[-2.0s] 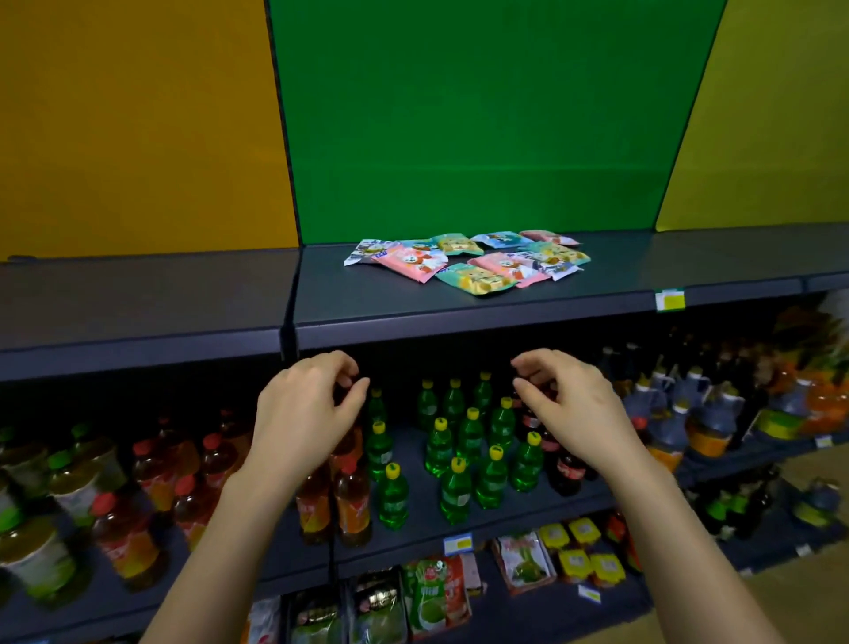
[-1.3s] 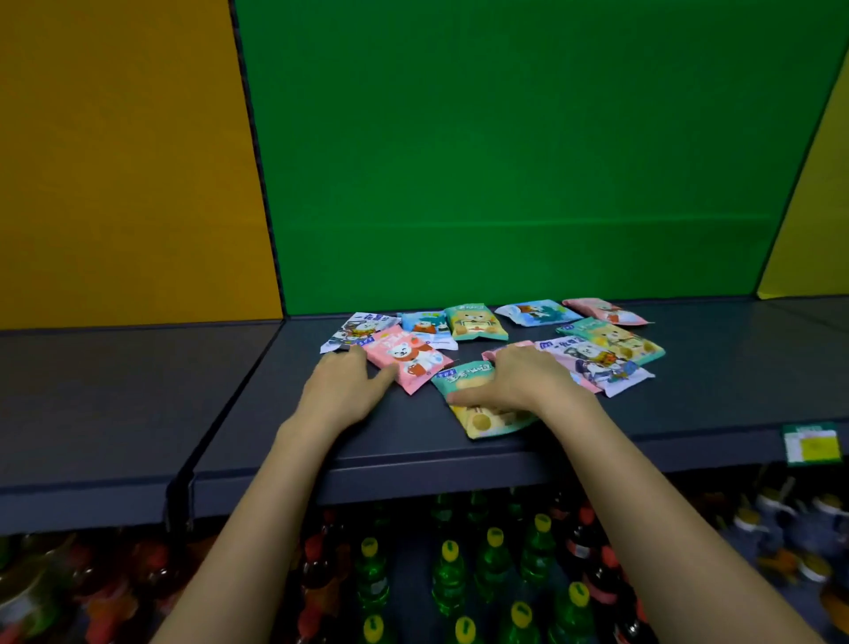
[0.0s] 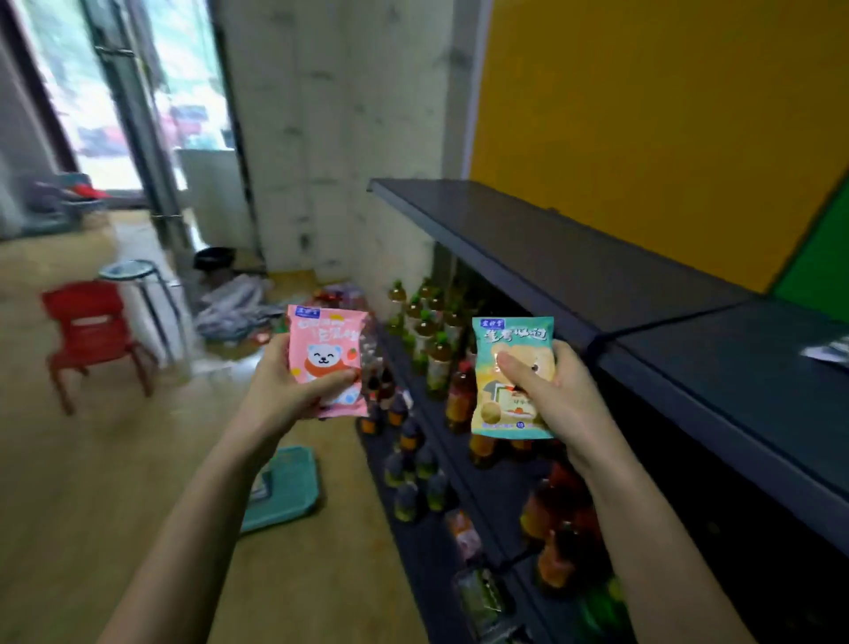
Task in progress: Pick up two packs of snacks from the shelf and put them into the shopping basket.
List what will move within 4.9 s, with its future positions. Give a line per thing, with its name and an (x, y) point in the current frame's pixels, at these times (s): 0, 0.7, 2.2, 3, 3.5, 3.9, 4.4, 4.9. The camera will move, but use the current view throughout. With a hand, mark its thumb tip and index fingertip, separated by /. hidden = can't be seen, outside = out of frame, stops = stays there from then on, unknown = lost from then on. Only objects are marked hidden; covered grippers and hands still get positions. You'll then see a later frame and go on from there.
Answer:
pink polar bear snack pack: (328, 361) (111, 405) (223, 478) (213, 449) (213, 449) (213, 449) hidden hidden
green and yellow bear snack pack: (512, 377) (213, 374) (243, 470) (239, 465) (239, 465) (239, 465) hidden hidden
left hand: (353, 378)/(327, 345) (129, 404)/(111, 394) (225, 473)/(218, 477) (203, 429)/(199, 436) (196, 264)/(195, 268) (239, 229)/(238, 236) (314, 272)/(317, 271) (408, 376)/(413, 369)
right hand: (497, 352)/(513, 347) (207, 366)/(227, 361) (242, 467)/(250, 461) (257, 424)/(259, 422) (275, 265)/(278, 265) (313, 243)/(324, 241) (344, 372)/(374, 370) outside

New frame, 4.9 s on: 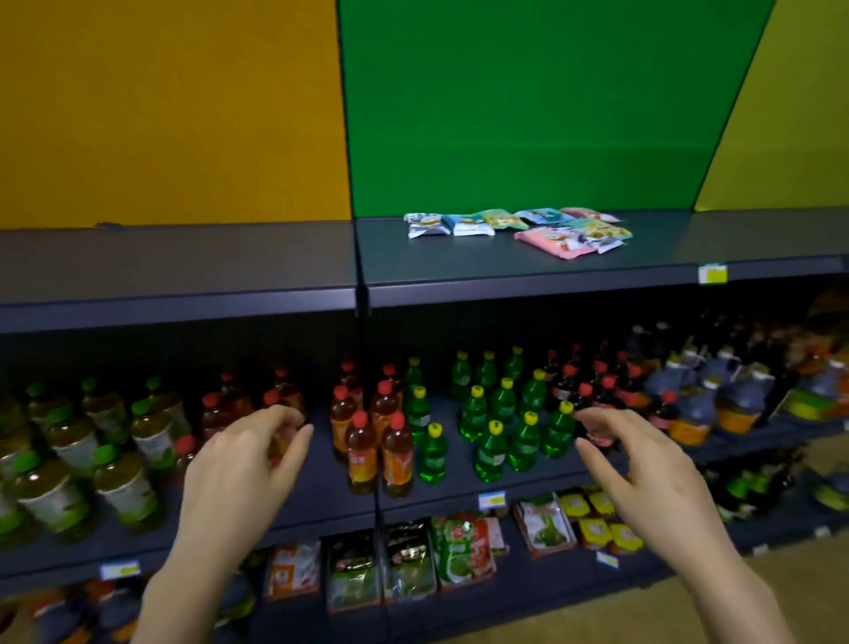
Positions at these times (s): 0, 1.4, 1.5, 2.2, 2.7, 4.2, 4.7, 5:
purple and white snack pack: (424, 223) (429, 221) (428, 222) (407, 201) (306, 425) outside outside outside
blue bear snack pack: (468, 224) (470, 218) (467, 220) (468, 197) (426, 293) outside outside outside
left hand: (308, 435)/(302, 427) (443, 213)/(402, 221) (443, 217)/(409, 228) (418, 196)/(394, 189) (319, 404)/(262, 413) outside outside outside
right hand: (573, 440)/(568, 410) (463, 205)/(475, 213) (453, 210)/(467, 212) (453, 195)/(454, 200) (401, 299)/(392, 295) outside outside outside

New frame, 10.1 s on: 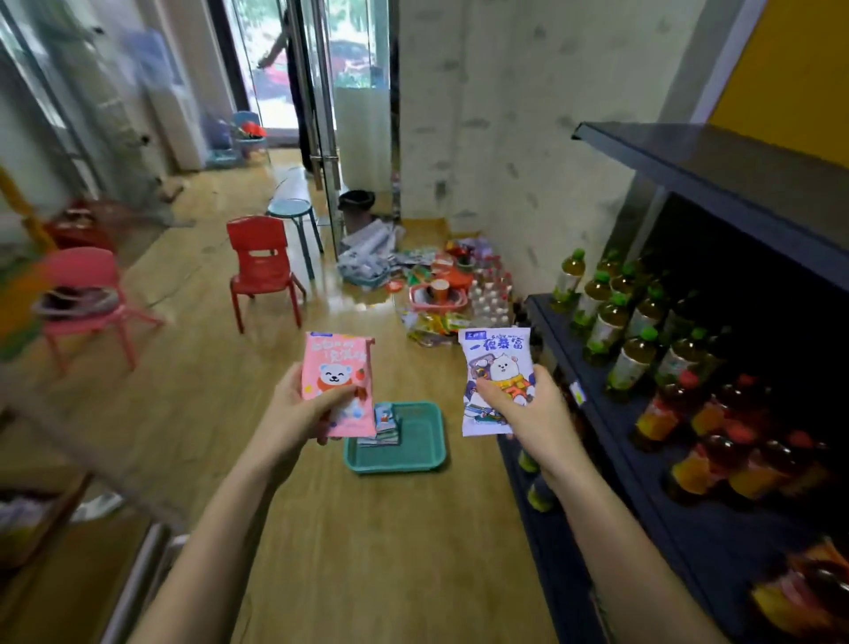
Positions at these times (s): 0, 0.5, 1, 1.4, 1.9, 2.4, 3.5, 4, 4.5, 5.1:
pink polar bear snack pack: (338, 385) (314, 347) (343, 340) (359, 396) (364, 412) stops
purple and white snack pack: (499, 380) (422, 333) (394, 339) (388, 395) (382, 411) stops
left hand: (357, 394)/(345, 374) (318, 345)/(317, 341) (345, 336)/(345, 336) (358, 395)/(357, 395) (365, 410)/(356, 413) (356, 393)/(355, 397) (427, 230)/(423, 233) (572, 327)/(573, 327) outside unknown
right hand: (477, 381)/(496, 372) (408, 333)/(420, 328) (384, 338)/(393, 333) (381, 393)/(388, 392) (383, 407)/(387, 412) (389, 394)/(395, 397) (519, 280)/(534, 279) (658, 609)/(712, 633) unknown

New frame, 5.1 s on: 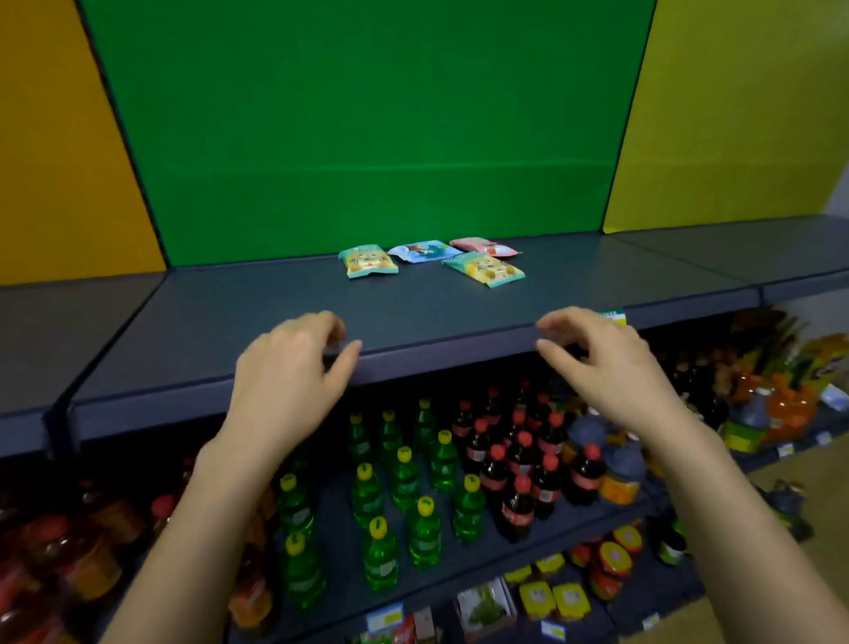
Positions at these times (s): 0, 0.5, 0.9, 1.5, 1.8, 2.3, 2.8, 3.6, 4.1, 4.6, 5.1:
green and yellow bear snack pack: (367, 260) (372, 257) (367, 258) (248, 301) outside hidden hidden hidden hidden hidden hidden
green and yellow bear snack pack: (486, 270) (479, 264) (485, 266) (399, 247) (205, 433) hidden hidden hidden outside outside outside
left hand: (359, 337)/(342, 335) (386, 250)/(343, 251) (395, 262)/(353, 257) (277, 299)/(259, 287) outside unknown
right hand: (537, 346)/(534, 331) (480, 261)/(501, 262) (469, 270)/(482, 270) (382, 246)/(388, 249) (180, 440)/(194, 430) unknown

